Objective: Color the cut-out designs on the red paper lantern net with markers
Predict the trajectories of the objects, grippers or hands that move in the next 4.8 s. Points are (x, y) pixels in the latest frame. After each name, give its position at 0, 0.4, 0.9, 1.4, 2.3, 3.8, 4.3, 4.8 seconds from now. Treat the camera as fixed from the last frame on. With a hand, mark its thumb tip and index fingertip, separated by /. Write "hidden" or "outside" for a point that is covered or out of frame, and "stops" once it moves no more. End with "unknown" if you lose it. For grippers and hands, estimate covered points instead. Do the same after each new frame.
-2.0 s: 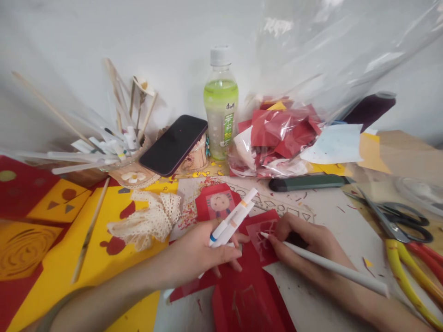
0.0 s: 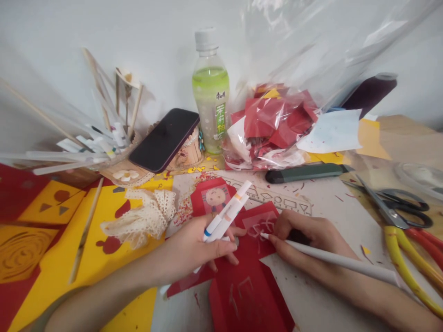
red paper lantern net: (235, 256) (235, 256) (236, 256) (235, 255) (236, 256) hidden hidden (288, 215)
white marker with pink tip: (329, 257) (331, 258) (332, 256) (337, 257) (367, 222) hidden hidden outside
bunch of white markers: (224, 219) (224, 218) (224, 218) (223, 218) (222, 219) hidden (142, 250) (196, 289)
right hand: (274, 238)/(287, 250) (275, 238)/(290, 250) (275, 239)/(291, 251) (278, 240)/(293, 250) (310, 196)/(333, 217) unknown

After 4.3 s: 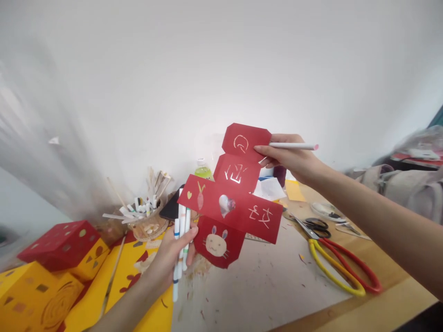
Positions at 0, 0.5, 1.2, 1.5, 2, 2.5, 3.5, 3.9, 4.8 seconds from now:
red paper lantern net: (232, 196) (240, 233) (239, 256) (239, 257) (238, 257) (240, 249) (243, 238) (245, 236) (240, 279)
white marker with pink tip: (293, 146) (277, 190) (267, 213) (267, 214) (269, 213) (276, 208) (288, 202) (291, 198) (307, 287)
bunch of white markers: (181, 242) (201, 285) (198, 280) (197, 280) (191, 268) (190, 267) (189, 265) (191, 263) (193, 261)
left hand: (199, 226)/(195, 234) (224, 261)/(217, 268) (224, 264)/(219, 265) (222, 261)/(216, 264) (209, 250)/(203, 255) (206, 248)/(201, 253) (206, 245)/(206, 251) (206, 245)/(204, 250) (212, 255)/(210, 250)
right hand: (256, 147)/(258, 152) (257, 189)/(260, 192) (250, 206)/(258, 212) (250, 207)/(259, 213) (251, 207)/(259, 213) (254, 200)/(253, 203) (262, 192)/(257, 191) (262, 191)/(257, 190) (286, 271)/(265, 271)

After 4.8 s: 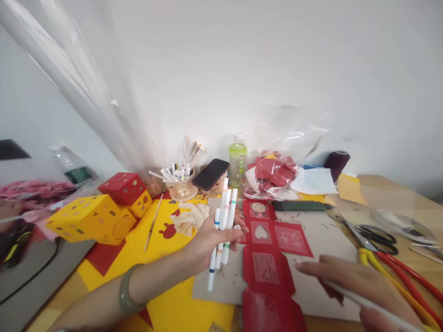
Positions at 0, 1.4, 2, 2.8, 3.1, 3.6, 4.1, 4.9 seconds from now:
white marker with pink tip: (370, 306) (269, 224) (266, 217) (292, 207) (292, 214) (295, 218) (294, 219) (290, 218)
bunch of white markers: (223, 231) (233, 241) (216, 224) (236, 217) (232, 217) (230, 219) (231, 219) (256, 244)
left hand: (244, 231)/(240, 225) (254, 252)/(245, 261) (230, 213)/(233, 218) (250, 230)/(245, 229) (254, 225)/(249, 226) (252, 223)/(250, 226) (253, 227)/(251, 227) (244, 246)/(252, 236)
right hand: (341, 278)/(303, 265) (256, 221)/(254, 240) (254, 214)/(260, 233) (278, 201)/(278, 216) (273, 209)/(272, 219) (277, 209)/(277, 222) (268, 214)/(266, 224) (277, 212)/(278, 224)

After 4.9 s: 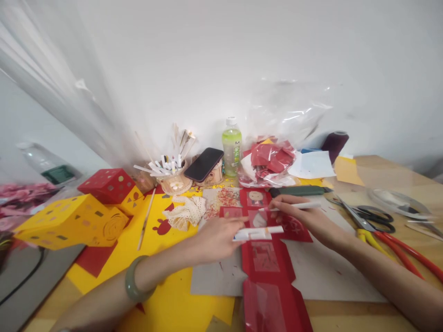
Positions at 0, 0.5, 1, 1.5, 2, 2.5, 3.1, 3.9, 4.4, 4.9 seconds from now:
white marker with pink tip: (289, 207) (290, 217) (289, 223) (288, 224) (290, 226) (289, 227) (289, 226) (288, 229) (289, 225) (288, 225)
bunch of white markers: (255, 234) (263, 271) (264, 275) stops
left hand: (242, 238)/(250, 227) (242, 268)/(248, 252) (240, 262)/(248, 251) stops
right hand: (276, 201)/(277, 212) (270, 212)/(275, 219) (266, 217)/(274, 224) (265, 218)/(274, 225) (266, 221)/(275, 227) (265, 222)/(274, 228) (265, 221)/(275, 228) stops

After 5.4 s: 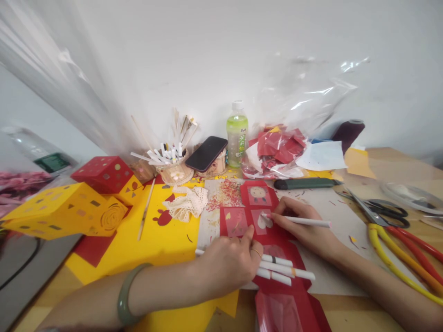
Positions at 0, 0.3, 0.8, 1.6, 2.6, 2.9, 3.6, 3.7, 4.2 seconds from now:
right hand: (272, 212)/(282, 220) (272, 213)/(282, 220) (271, 215)/(281, 223) (271, 219)/(281, 225) stops

